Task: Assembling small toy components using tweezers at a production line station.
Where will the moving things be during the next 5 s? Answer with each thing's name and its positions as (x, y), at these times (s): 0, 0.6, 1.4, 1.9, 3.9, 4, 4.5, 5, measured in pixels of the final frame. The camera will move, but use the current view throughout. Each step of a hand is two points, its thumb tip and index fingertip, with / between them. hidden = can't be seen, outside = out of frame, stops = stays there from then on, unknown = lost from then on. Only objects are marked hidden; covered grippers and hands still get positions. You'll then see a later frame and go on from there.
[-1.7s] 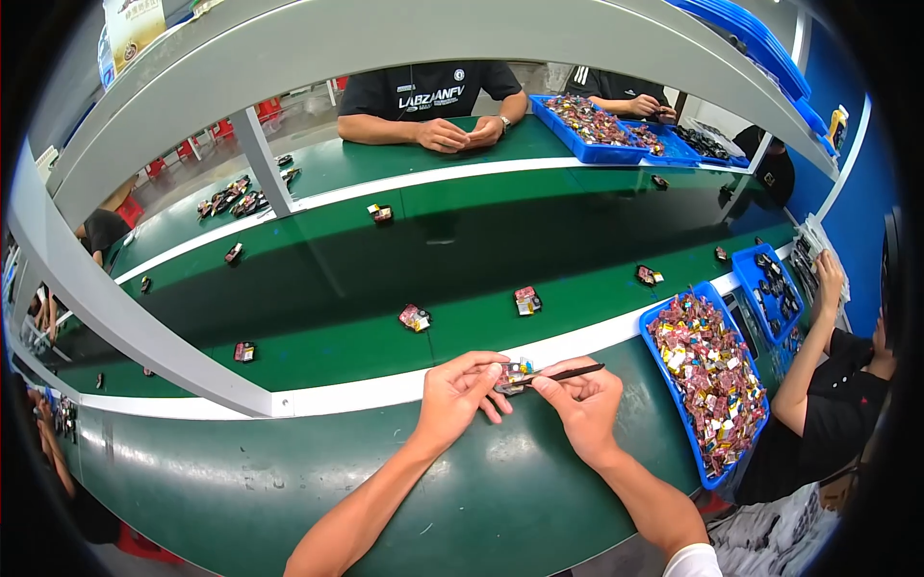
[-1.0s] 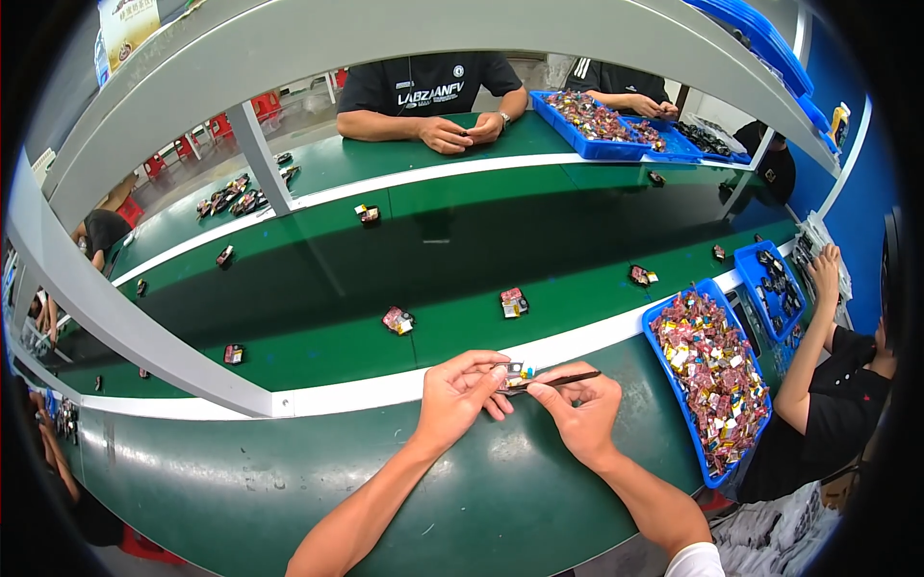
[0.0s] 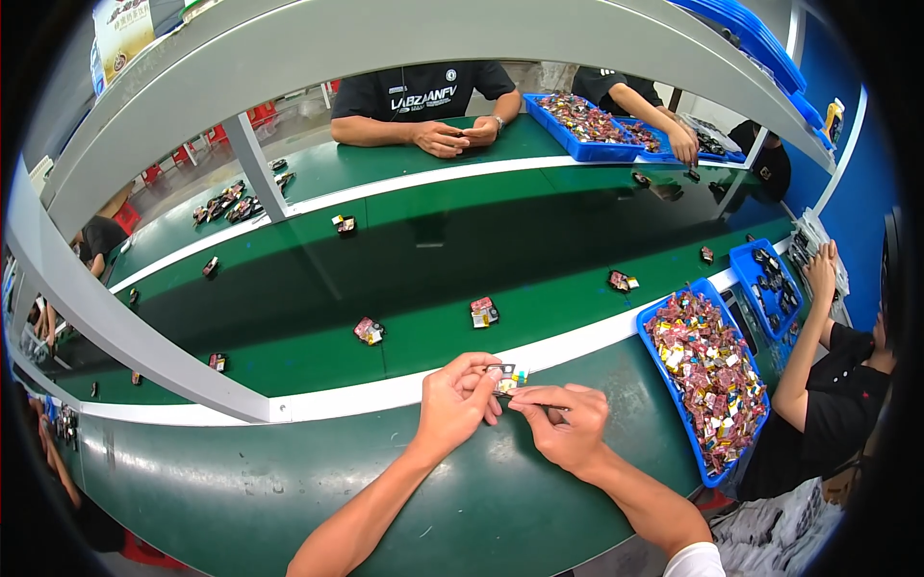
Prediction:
black tweezers: (546, 405) (548, 382) (540, 388) (561, 366) (556, 368) (556, 367) (554, 368) (554, 378)
small black toy module with circuit board: (507, 379) (428, 292) (312, 313) stops
small black toy module with circuit board: (484, 312) (484, 312) (464, 330) (509, 376) stops
left hand: (498, 372)/(502, 366) (397, 285)/(397, 285) (438, 310)/(431, 311) (486, 360)/(488, 359) (503, 372)/(498, 362) (503, 373)/(498, 362) (502, 372)/(501, 361) (494, 367)/(506, 363)
right hand: (518, 399)/(522, 401) (527, 380)/(535, 374) (515, 385)/(524, 376) (539, 371)/(545, 365) (537, 375)/(540, 368) (537, 375)/(540, 368) (536, 372)/(539, 370) (533, 384)/(539, 377)

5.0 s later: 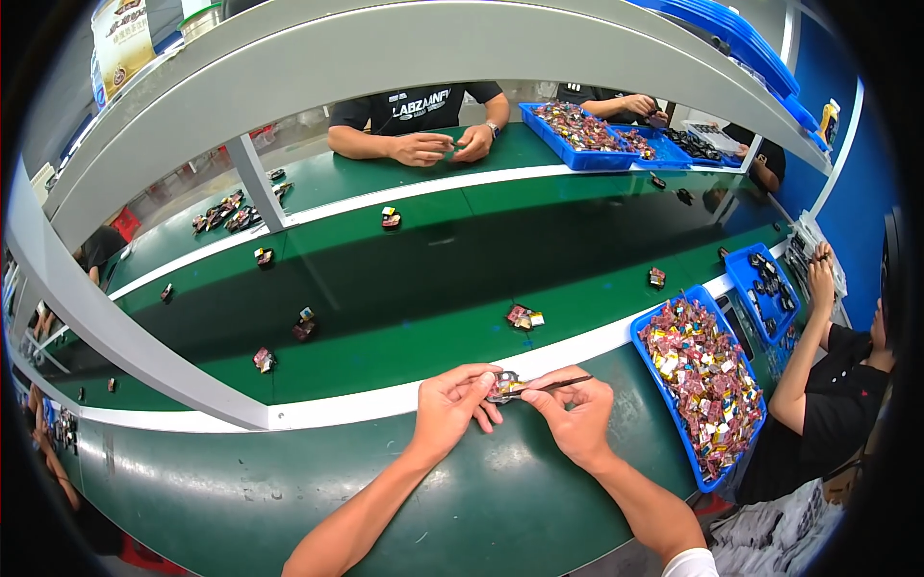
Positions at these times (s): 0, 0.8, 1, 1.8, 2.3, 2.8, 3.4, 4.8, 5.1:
black tweezers: (549, 385) (546, 384) (544, 387) (541, 395) (539, 401) (527, 403) (535, 381) stops
small black toy module with circuit board: (505, 387) (498, 387) (494, 385) (489, 388) (491, 388) (522, 410) (256, 346) stops
small black toy module with circuit board: (523, 317) (523, 317) (523, 317) (523, 317) (523, 317) (523, 317) (523, 317) (473, 386) (471, 385)
left hand: (489, 375)/(501, 371) (488, 376)/(499, 374) (485, 374)/(496, 372) (489, 374)/(499, 370) (500, 383)/(502, 372) (493, 380)/(495, 372) (339, 311)/(318, 301) (480, 374)/(481, 371) (482, 374)/(484, 373)
right hand: (528, 391)/(533, 385) (524, 392)/(531, 386) (524, 393)/(530, 385) (519, 397)/(527, 400) (518, 401)/(522, 398) (511, 401)/(516, 400) (517, 383)/(525, 381) (520, 390)/(527, 384) (519, 392)/(527, 384)

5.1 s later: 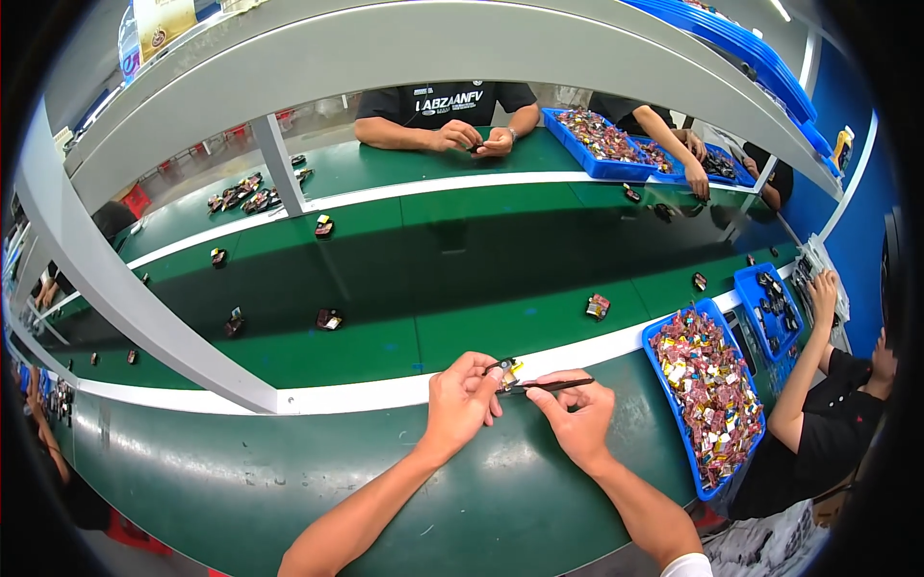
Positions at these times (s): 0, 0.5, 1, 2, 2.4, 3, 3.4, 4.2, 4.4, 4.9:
black tweezers: (549, 385) (555, 380) (555, 381) (556, 386) (554, 389) (554, 388) (551, 397) (543, 413) stops
small black toy module with circuit board: (505, 374) (513, 378) (516, 378) stops
left hand: (498, 371)/(498, 369) (504, 376)/(506, 370) (506, 379)/(508, 370) (504, 377)/(509, 377) (504, 377)/(512, 379) (498, 374)/(508, 380) (497, 374)/(507, 380) (510, 379)/(506, 381) stops
right hand: (533, 390)/(541, 382) (543, 385)/(544, 379) (543, 384)/(546, 380) (537, 390)/(541, 384) (534, 392)/(539, 387) (533, 393)/(539, 386) (530, 400)/(537, 401) (527, 406)/(526, 409) (530, 403)/(535, 403) (530, 402)/(533, 404)

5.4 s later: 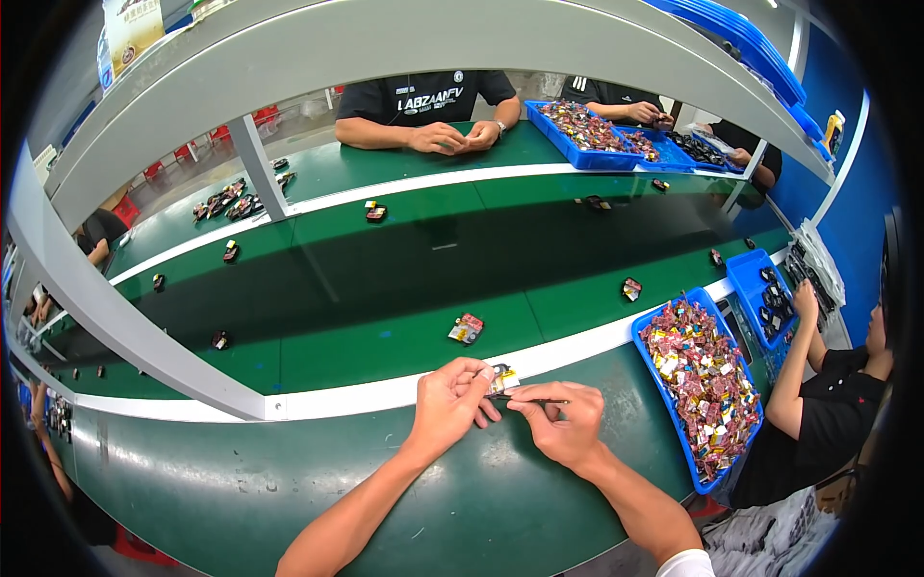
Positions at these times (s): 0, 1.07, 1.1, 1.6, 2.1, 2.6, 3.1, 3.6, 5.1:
black tweezers: (537, 401) (539, 398) (542, 393) (541, 388) (537, 389) (540, 375) (546, 372) stops
small black toy module with circuit board: (500, 379) (496, 382) (488, 377) (335, 293) (320, 326) stops
small black toy module with circuit board: (466, 329) (466, 329) (466, 329) (466, 329) (417, 338) (460, 358) (504, 374) (499, 371) (507, 377)
left hand: (491, 373)/(495, 375) (487, 375)/(485, 370) (473, 367)/(471, 362) (351, 301)/(346, 294) (413, 334)/(418, 326) (433, 340)/(430, 341) (484, 365)/(482, 364) (486, 369)/(483, 365) (492, 374)/(499, 366)
right hand: (518, 398)/(522, 398) (517, 398)/(523, 394) (519, 394)/(526, 390) (520, 388)/(527, 381) (515, 388)/(523, 381) (522, 382)/(531, 377) (526, 378)/(531, 367) stops

